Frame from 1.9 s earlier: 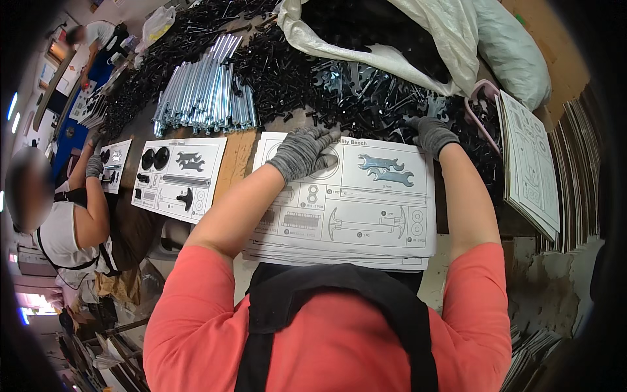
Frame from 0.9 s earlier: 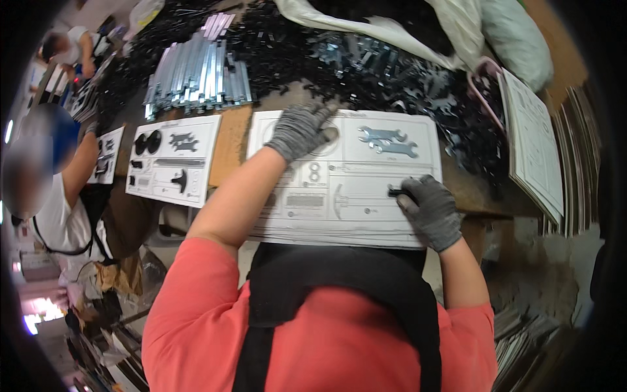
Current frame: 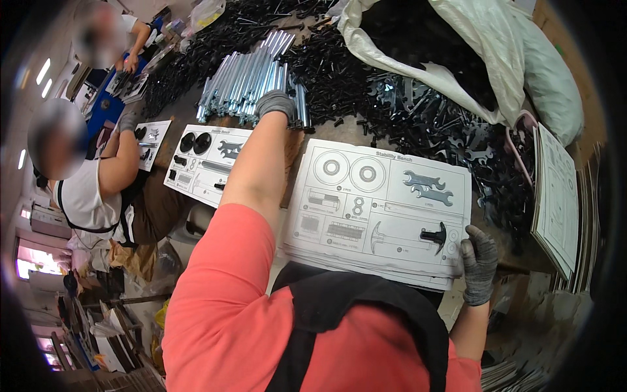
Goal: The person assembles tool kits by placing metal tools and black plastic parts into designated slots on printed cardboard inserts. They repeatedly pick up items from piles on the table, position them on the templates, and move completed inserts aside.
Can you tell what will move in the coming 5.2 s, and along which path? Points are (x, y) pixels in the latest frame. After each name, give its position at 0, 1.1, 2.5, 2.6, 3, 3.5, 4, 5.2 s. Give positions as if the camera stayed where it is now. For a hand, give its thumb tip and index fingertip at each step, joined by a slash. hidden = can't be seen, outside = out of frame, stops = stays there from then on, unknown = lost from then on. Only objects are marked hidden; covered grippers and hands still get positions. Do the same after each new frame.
left hand: (289, 100)/(277, 102) (383, 211)/(386, 199) (398, 60)/(400, 48) (395, 56)/(397, 43) (337, 170)/(354, 158) (333, 173)/(339, 159) (297, 88)/(282, 74) (328, 140)/(327, 128)
right hand: (464, 244)/(469, 231) (463, 223)/(465, 214) (462, 227)/(465, 215) (460, 227)/(464, 215) (417, 203)/(416, 186) (366, 174)/(364, 169) (354, 241)/(354, 236) (365, 206)/(351, 214)

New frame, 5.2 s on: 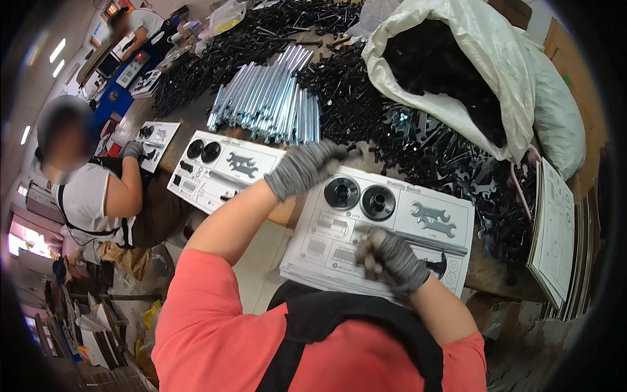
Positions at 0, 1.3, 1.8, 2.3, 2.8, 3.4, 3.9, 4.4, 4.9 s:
long black bolt: (351, 150) hidden (324, 215) (332, 220) stops
long black bolt: hidden hidden (344, 244) (332, 226) stops
left hand: (343, 166)/(342, 153) (318, 225)/(312, 220) (309, 216)/(315, 206) (322, 233)/(324, 216) (321, 228)/(325, 206) (354, 147)/(358, 146) (359, 142)/(362, 135) (307, 246)/(316, 248) (315, 258)/(318, 236)
right hand: (374, 235)/(357, 240) (349, 238)/(351, 230) (354, 249)/(357, 239) (348, 236)/(350, 215) (355, 227)/(355, 215) (383, 170)/(383, 164) (387, 150)/(382, 146) (361, 162)/(360, 159) (334, 254)/(331, 243)

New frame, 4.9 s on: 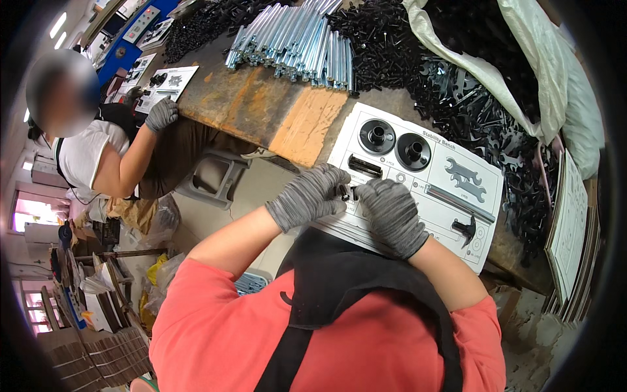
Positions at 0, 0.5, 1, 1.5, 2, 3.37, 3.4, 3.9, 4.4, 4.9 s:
printed cardboard insert: (408, 182) (408, 182) (413, 186) (412, 187) (368, 169) (250, 122) (251, 121) (253, 112) stops
black T-handle knob: (466, 229) (466, 229) (468, 229) (463, 230) (421, 213) (263, 139) (264, 138) (258, 132) stops
pair of silver metal rods: (460, 203) (460, 203) (460, 204) (457, 203) (416, 185) (265, 122) (266, 121) (268, 117) stops
black round plastic cap: (377, 136) (377, 136) (377, 137) (376, 135) (332, 111) (216, 89) (217, 88) (221, 85) (228, 80) (228, 80)
black round plastic cap: (413, 151) (413, 151) (411, 151) (409, 150) (367, 127) (235, 92) (236, 91) stops
long black bolt: (365, 164) (365, 164) (365, 165) (363, 162) (317, 137) (205, 105) (206, 104) (209, 102) (212, 100) (218, 98)
long black bolt: (364, 170) (364, 170) (364, 171) (361, 167) (315, 142) (204, 108) (204, 107) (207, 105) (211, 103) (217, 100)
bunch of short black bolts: (348, 193) (348, 194) (344, 192) (338, 188) (294, 160) (193, 121) (194, 120) stops
left hand: (342, 206)/(347, 181) (345, 206)/(350, 185) (346, 204)/(349, 176) (316, 218)/(313, 182) (259, 161)/(276, 152) (201, 136)/(205, 130) (201, 134)/(205, 128) (224, 81)/(212, 74) (281, 48)/(274, 46) (380, 104)/(376, 100)
right hand: (363, 204)/(360, 191) (361, 209)/(362, 198) (496, 231)/(500, 218) (484, 239)/(489, 220) (455, 230)/(453, 210) (449, 207)/(448, 186) (450, 209)/(449, 188) (455, 216)/(457, 198) (498, 237)/(506, 225) (508, 209)/(510, 202)

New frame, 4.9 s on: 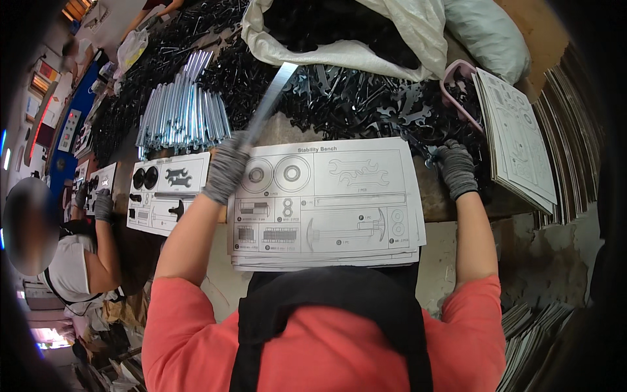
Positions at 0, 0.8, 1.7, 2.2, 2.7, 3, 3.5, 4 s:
pair of silver metal rods: (266, 106) (361, 197) (366, 198) (363, 198) (365, 198) (365, 199) (365, 197) (357, 199)
black T-handle knob: (435, 155) (398, 185) (408, 179) (371, 225) stops
flat silver wrench: hidden hidden hidden hidden hidden hidden (421, 114) (370, 138)
left hand: (254, 142)/(253, 139) (319, 206)/(321, 188) (324, 205)/(323, 193) (323, 207)/(322, 191) (325, 205)/(322, 185) (324, 204)/(323, 186) (325, 202)/(322, 186) (367, 156)/(362, 139)
right hand: (440, 159)/(439, 152) (407, 188)/(405, 177) (412, 186)/(416, 175) (377, 230)/(381, 217) (421, 153)/(421, 116) (416, 152)/(410, 116) (433, 115)/(434, 106) (383, 123)/(384, 124)

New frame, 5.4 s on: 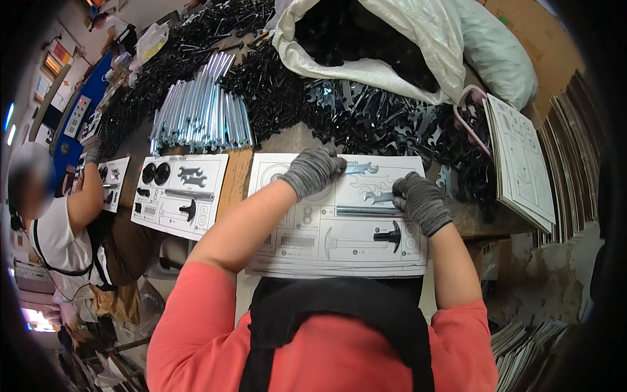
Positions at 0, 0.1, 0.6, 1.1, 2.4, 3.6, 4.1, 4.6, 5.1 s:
flat silver wrench: (359, 169) (370, 172) (373, 182) (369, 178) stops
black round plastic cap: hidden hidden hidden hidden (281, 138) (277, 180) stops
black round plastic cap: hidden hidden hidden hidden (317, 152) (318, 180) stops
left hand: (332, 173)/(341, 166) (345, 179)/(352, 172) (348, 184)/(359, 177) (337, 128)/(340, 115) (271, 137)/(275, 126) (267, 175)/(259, 158) (266, 130)/(253, 115) (273, 119)/(272, 111) (286, 117)/(286, 113)
right hand: (395, 203)/(397, 190) (393, 202)/(394, 190) (393, 199)/(398, 183) (411, 159)/(413, 146) (342, 177)/(321, 159) (355, 157)/(351, 145) (330, 145)/(326, 134) (335, 140)/(329, 137) (344, 146)/(343, 137)

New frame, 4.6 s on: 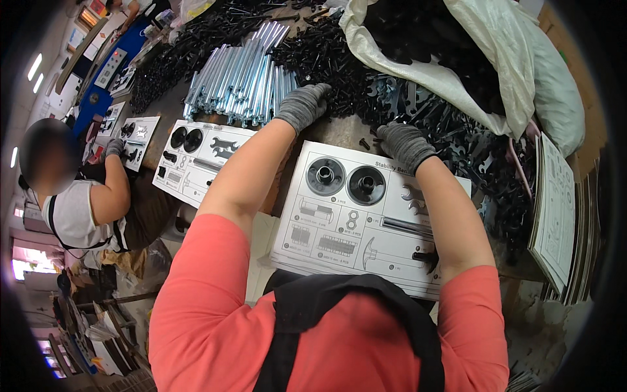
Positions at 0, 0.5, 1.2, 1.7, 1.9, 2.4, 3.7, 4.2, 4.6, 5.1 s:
long black bolt: hidden hidden hidden hidden hidden hidden hidden (362, 154) (301, 197) hidden
left hand: (324, 104)/(325, 95) (339, 105)/(339, 100) (297, 224)/(303, 214) (291, 235)/(296, 224) (298, 251)/(300, 225) (309, 247)/(315, 221) (344, 63)/(339, 58) (346, 172)/(349, 155) (290, 200)/(298, 194) (296, 206)/(290, 205)
right hand: (387, 142)/(381, 137) (399, 154)/(399, 144) (325, 232)/(325, 224) (322, 243)/(333, 232) (320, 242)/(331, 235) (322, 247)/(326, 238) (365, 280)/(359, 269) (390, 194)/(370, 183) (346, 221)/(348, 213) (345, 232)/(345, 214)

